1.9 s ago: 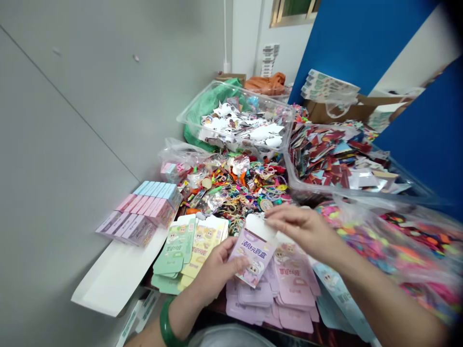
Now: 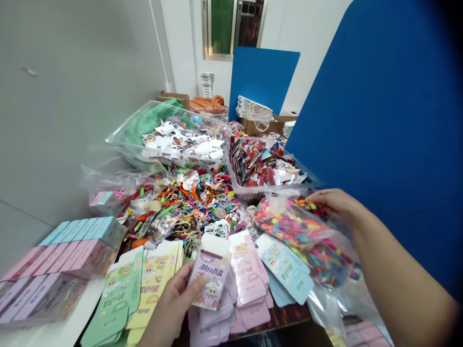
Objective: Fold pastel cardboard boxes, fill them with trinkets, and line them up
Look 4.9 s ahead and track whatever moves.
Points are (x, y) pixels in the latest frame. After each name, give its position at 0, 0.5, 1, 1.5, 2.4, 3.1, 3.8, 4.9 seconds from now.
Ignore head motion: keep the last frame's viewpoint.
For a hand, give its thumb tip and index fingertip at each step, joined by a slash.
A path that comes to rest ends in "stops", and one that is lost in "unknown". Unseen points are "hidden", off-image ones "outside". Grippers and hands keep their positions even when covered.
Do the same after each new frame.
purple cardboard box: (210, 280) (212, 275) (206, 271) (208, 275) (202, 269) (205, 271) (204, 272) (211, 266)
orange and yellow trinket: (307, 204) (298, 195) hidden hidden hidden hidden hidden hidden
small round trinket: hidden hidden (206, 216) (217, 211) (195, 233) hidden hidden hidden
left hand: (206, 273)/(207, 260) (211, 272)/(213, 262) (203, 270)/(205, 256) (205, 275)/(208, 263) (199, 266)/(201, 256) (204, 270)/(205, 259) (203, 269)/(203, 260) (211, 272)/(209, 254)
right hand: (308, 197)/(309, 201) (298, 194)/(296, 195) (206, 246)/(204, 247) (219, 214)/(219, 211) (198, 226)/(202, 230) (218, 213)/(216, 210) (209, 209)/(210, 207) (221, 244)/(222, 240)

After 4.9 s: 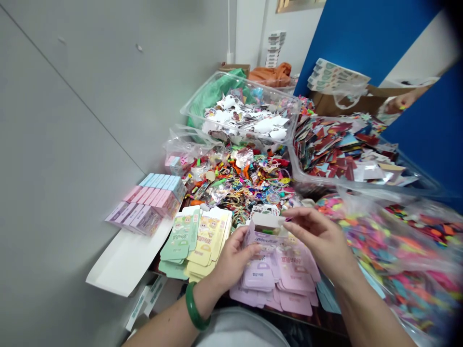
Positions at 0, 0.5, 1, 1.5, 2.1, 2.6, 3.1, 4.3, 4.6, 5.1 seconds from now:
purple cardboard box: (263, 241) (261, 241) (260, 242) (264, 246) (262, 247) (141, 220) (142, 219) (150, 221) stops
purple cardboard box: hidden hidden hidden hidden (253, 275) (253, 263) (254, 256) (257, 251) (263, 260) (261, 271)
left hand: (263, 247)/(260, 231) (254, 236)/(261, 231) (258, 251)/(259, 246) (262, 247)/(263, 245) (249, 260)/(253, 245) (145, 224)/(146, 216) (152, 224)/(148, 215) (273, 256)/(274, 236) (275, 251)/(256, 220) (269, 239)/(253, 214)
right hand: (281, 225)/(279, 222) (266, 238)/(267, 234) (275, 253)/(264, 244) (275, 247)/(267, 244) (292, 251)/(284, 238) unknown

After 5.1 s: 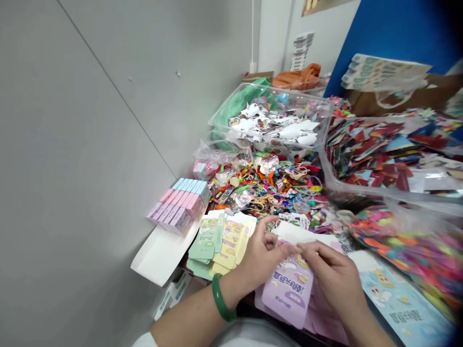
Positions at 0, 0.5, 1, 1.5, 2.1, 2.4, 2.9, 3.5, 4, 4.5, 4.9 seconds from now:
purple cardboard box: (291, 278) (287, 263) (285, 275) (284, 251) (264, 229) (267, 229) (272, 233) (285, 242) (286, 239) (276, 235) (299, 245)
black and white sticker card: hidden hidden (293, 219) (293, 219) (299, 212) (303, 210) (315, 209) (302, 211) (297, 210) hidden hidden
left hand: (299, 247)/(280, 221) (304, 275)/(303, 264) (291, 252)/(298, 261) (281, 265)/(282, 249) (265, 234)/(259, 220) (268, 234)/(260, 218) (273, 239)/(267, 222) (284, 246)/(278, 223) (280, 241)/(274, 222) (273, 233)/(266, 219) (289, 243)/(283, 226)
right hand: (297, 244)/(295, 251) (299, 243)/(296, 243) (292, 249)/(287, 246) (302, 216)/(297, 219) (301, 202)/(310, 209) (310, 203)/(309, 203) (325, 201)/(320, 202) (316, 206)/(317, 207) (311, 208)/(310, 211) (385, 165)/(382, 173) (335, 147)/(340, 148)

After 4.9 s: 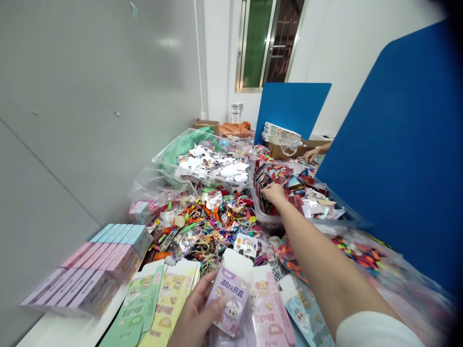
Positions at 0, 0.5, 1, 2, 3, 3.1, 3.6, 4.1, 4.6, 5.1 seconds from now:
purple cardboard box: (230, 297) (225, 298) (231, 301) (230, 303) (232, 304) (231, 304) (229, 307) (233, 300) (221, 299) (218, 312)
colorful picture card: (265, 192) (257, 235) hidden hidden hidden hidden hidden hidden hidden hidden
neon yellow and orange trinket: hidden hidden hidden (336, 244) (346, 244) (345, 244) (348, 244) (293, 237) hidden hidden
left hand: (223, 295)/(222, 272) (220, 300)/(220, 272) (225, 302)/(223, 274) (226, 297)/(220, 275) (227, 299)/(222, 276) (226, 298)/(221, 276) (223, 299)/(218, 278) (229, 302)/(226, 276) (217, 298)/(216, 274) (217, 307)/(218, 300)
right hand: (260, 187)/(263, 187) (270, 227)/(274, 225) (273, 247)/(268, 247) (332, 251)/(333, 252) (344, 244)/(348, 245) (344, 245)/(353, 247) (349, 248)/(355, 247) (292, 240)/(299, 241) (224, 276)/(225, 281) (243, 228)/(242, 231)

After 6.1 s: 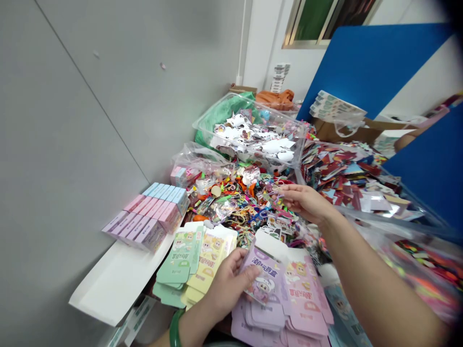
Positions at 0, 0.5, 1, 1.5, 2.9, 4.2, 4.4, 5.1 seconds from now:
purple cardboard box: (263, 274) (259, 264) (266, 271) (275, 274) (269, 273) (285, 278) (272, 273) (274, 272)
clear packet of pastel loops: (279, 197) (291, 198) (280, 254) (289, 252) (279, 255) hidden hidden hidden
left hand: (263, 266)/(258, 262) (258, 259)/(253, 255) (266, 268)/(262, 258) (277, 279)/(268, 261) (268, 275)/(265, 262) unknown
right hand: (276, 194)/(280, 197) (290, 202)/(282, 195) (287, 255)/(279, 249) (295, 245)/(288, 238) (302, 246)/(290, 251) (279, 280)/(283, 289) (294, 260)/(287, 259) (282, 266)/(277, 260)

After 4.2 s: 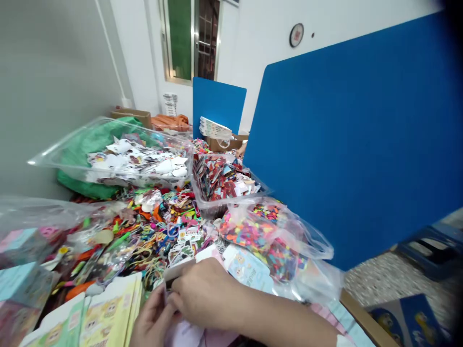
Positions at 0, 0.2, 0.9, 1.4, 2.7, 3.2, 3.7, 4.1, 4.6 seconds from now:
purple cardboard box: (181, 294) (172, 298) (175, 294) (170, 303) outside outside outside stops
right hand: (171, 302)/(181, 306) (181, 272)/(178, 274) (178, 284)/(179, 279) (184, 300)/(172, 295) unknown

